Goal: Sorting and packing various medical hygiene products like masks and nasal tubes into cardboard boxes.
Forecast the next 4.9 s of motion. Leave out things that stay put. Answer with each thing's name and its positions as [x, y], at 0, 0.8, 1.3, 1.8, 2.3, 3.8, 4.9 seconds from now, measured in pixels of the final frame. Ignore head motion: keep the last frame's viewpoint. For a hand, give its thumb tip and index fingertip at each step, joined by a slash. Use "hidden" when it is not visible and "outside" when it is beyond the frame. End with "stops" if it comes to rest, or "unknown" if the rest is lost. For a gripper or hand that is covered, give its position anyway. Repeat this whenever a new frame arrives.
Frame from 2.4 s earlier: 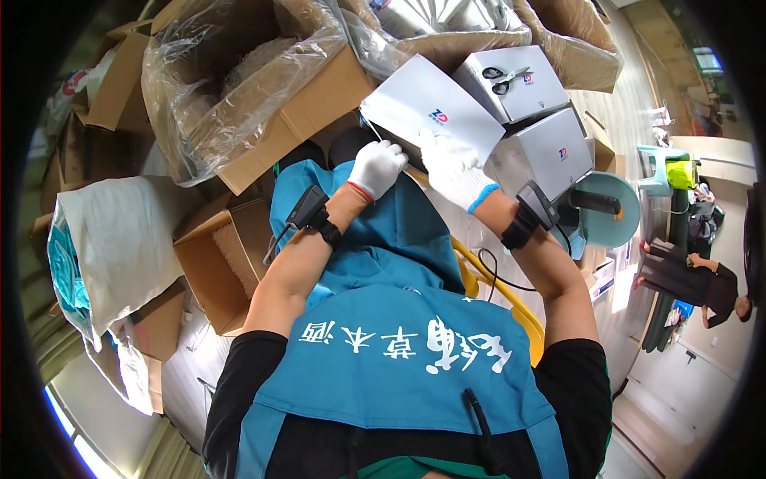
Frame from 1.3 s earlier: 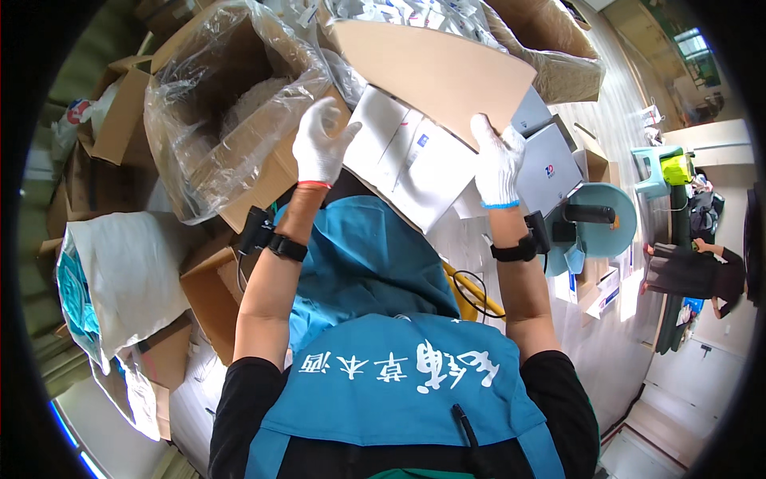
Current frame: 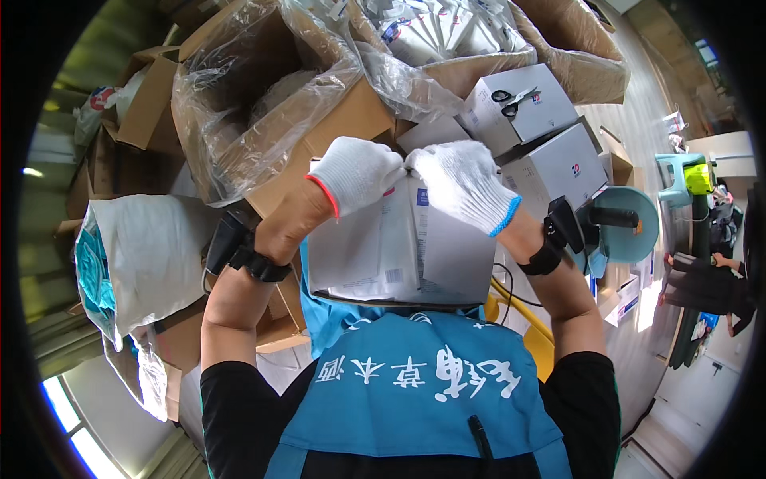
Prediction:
white cardboard mask box: [403, 234] [396, 226] [406, 221] [395, 211] [390, 206] [469, 185] [455, 151]
bunch of plastic mask pouches: [393, 245] [378, 243] [379, 242] [356, 224] [362, 215] [449, 176] [437, 120]
left hand: [394, 175]/[389, 173] [371, 172]/[379, 161] [368, 164]/[376, 156] [294, 160]/[302, 120] [284, 211]/[278, 191] [434, 88]/[439, 89] [438, 151]/[433, 120]
right hand: [425, 176]/[423, 169] [441, 160]/[448, 141] [495, 188]/[494, 179] [470, 180]/[478, 181] [480, 181]/[484, 156] [545, 186]/[543, 182] [520, 185]/[528, 177]

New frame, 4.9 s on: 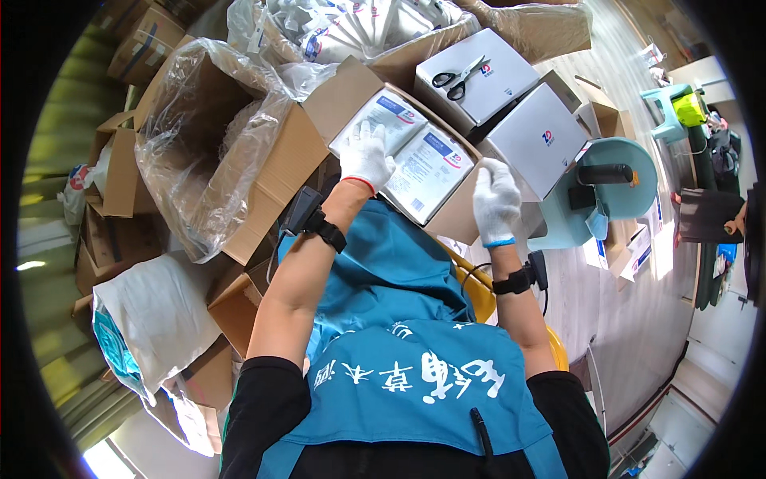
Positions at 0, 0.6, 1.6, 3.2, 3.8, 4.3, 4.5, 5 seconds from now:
bunch of plastic mask pouches: [383, 126] [389, 123] [394, 116] [398, 201] [361, 215] [362, 244] [486, 98] [360, 231]
left hand: [391, 158]/[379, 126] [395, 134]/[381, 115] [409, 130]/[386, 119] [248, 174]/[272, 165] [333, 203]/[324, 183] [326, 198]/[318, 199] [234, 192]/[255, 173] [363, 242]/[344, 191]
right hand: [484, 172]/[492, 161] [424, 195]/[430, 170] [430, 185]/[441, 168] [423, 178]/[438, 176] [405, 213]/[406, 192] [410, 230]/[410, 210] [518, 124]/[505, 118] [390, 226]/[390, 225]

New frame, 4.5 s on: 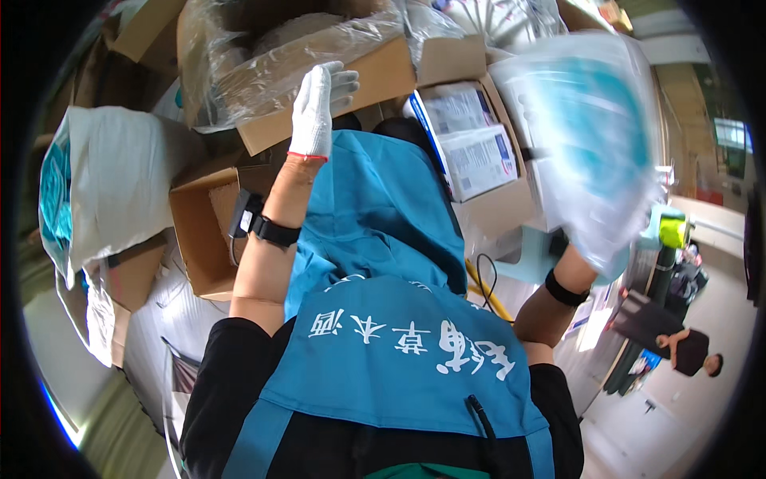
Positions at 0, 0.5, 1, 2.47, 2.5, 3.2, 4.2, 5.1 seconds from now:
black-handled scissors: [537, 104] [537, 104] [537, 104] [537, 104] [537, 104] [537, 104] hidden [520, 123]
bunch of plastic mask pouches: [584, 138] [434, 175] [421, 228] [405, 218] [406, 218] [392, 227] [397, 176] [381, 151]
left hand: [317, 69]/[342, 67] [434, 186]/[454, 132] [415, 237]/[414, 227] [379, 223]/[387, 217] [378, 223]/[387, 217] [386, 194]/[389, 114] [368, 185]/[370, 181] [377, 149]/[378, 143]
right hand: [596, 167]/[588, 158] [455, 185]/[459, 183] [428, 233]/[434, 227] [434, 217]/[439, 196] [431, 220]/[434, 200] [428, 205]/[425, 199] [519, 97]/[543, 108] [514, 126]/[511, 126]

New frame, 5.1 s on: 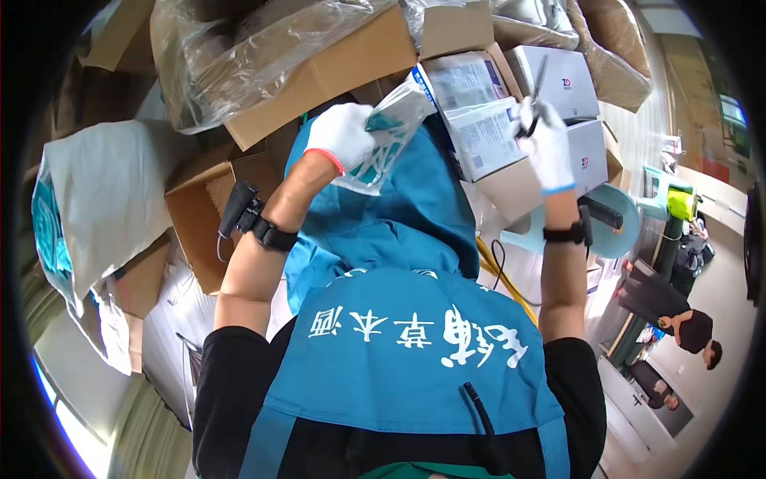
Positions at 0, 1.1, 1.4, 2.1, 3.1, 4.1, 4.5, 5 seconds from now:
black-handled scissors: [534, 102] [466, 176] [461, 176] [457, 173] [486, 128] [520, 145] stops
bunch of plastic mask pouches: [385, 135] [412, 140] [419, 138] [417, 127] [398, 171] [417, 199] [407, 162] [446, 149]
left hand: [381, 134]/[381, 127] [416, 155]/[419, 144] [415, 156]/[418, 149] [400, 148]/[398, 145] [391, 167]/[398, 158] [430, 164]/[411, 162] [420, 143]/[410, 144] [448, 137]/[430, 145]
right hand: [528, 106]/[524, 106] [462, 177]/[453, 181] [454, 185]/[450, 182] [454, 187]/[448, 179] [496, 141]/[497, 128] [434, 169]/[434, 160] [422, 122]/[425, 119] [498, 86]/[486, 92]

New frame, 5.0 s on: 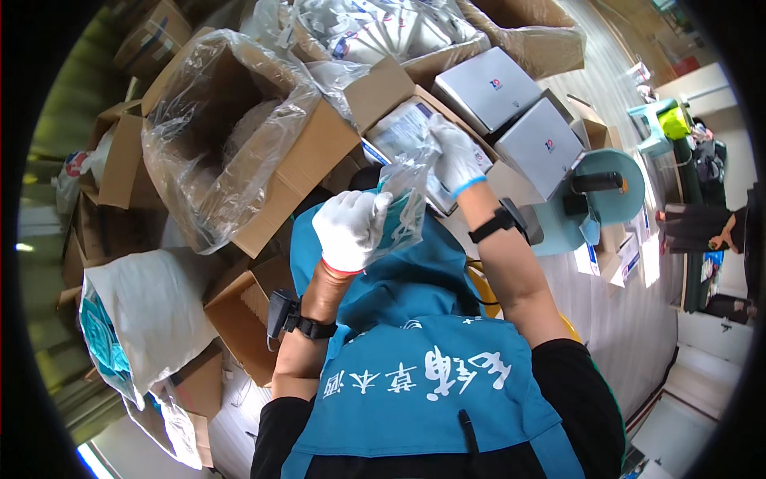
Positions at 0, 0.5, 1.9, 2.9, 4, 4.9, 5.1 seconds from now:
bunch of plastic mask pouches: [401, 204] [408, 155] [416, 217] [428, 211] [459, 191] [440, 199] [437, 199]
teal mask with white straps: hidden hidden hidden hidden [394, 205] [389, 267] [378, 267]
teal mask with white straps: hidden hidden [426, 218] [437, 214] [474, 197] [468, 207] [465, 206]
left hand: [377, 197]/[367, 210] [356, 187]/[348, 187] [353, 184]/[380, 166] [390, 212]/[394, 192] [369, 176]/[374, 168] [382, 216]/[378, 165] [388, 222]/[381, 168]
right hand: [428, 124]/[423, 134] [412, 197]/[395, 189] [462, 180]/[479, 183] [486, 186]/[494, 189] [517, 161]/[515, 169] [508, 169]/[509, 176] [505, 169]/[505, 175]

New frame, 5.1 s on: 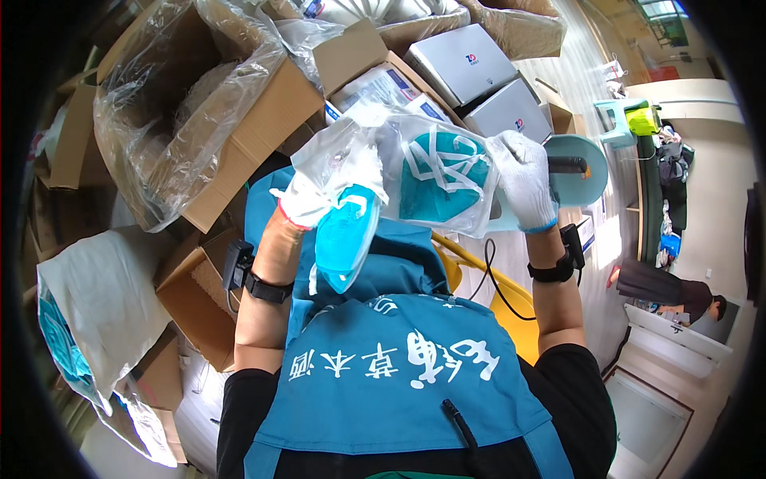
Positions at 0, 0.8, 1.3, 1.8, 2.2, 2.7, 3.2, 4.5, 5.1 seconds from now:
bunch of plastic mask pouches: [415, 165] [418, 169] [411, 175] [389, 166] [406, 67] outside [328, 16] stops
teal mask with white straps: [347, 236] [365, 228] [359, 232] [364, 237] [299, 207] [292, 236] [292, 238] [311, 185] [328, 162]
teal mask with white straps: [443, 176] [435, 178] [428, 185] [410, 179] [312, 136] [304, 175] [303, 176] [371, 114] [351, 144]
left hand: [361, 186]/[357, 127] [374, 178]/[368, 152] [367, 175]/[381, 153] [355, 195]/[369, 153] [289, 154]/[295, 153] [285, 192]/[291, 192] [281, 191]/[290, 192] [315, 165]/[333, 168] [302, 153]/[325, 146]
right hand: [489, 142]/[488, 149] [481, 144]/[480, 148] [475, 148]/[477, 154] [450, 153]/[458, 154] [489, 66]/[486, 70] [392, 5]/[392, 5] [391, 31]/[389, 28] [397, 130]/[407, 126] [372, 164]/[382, 174]

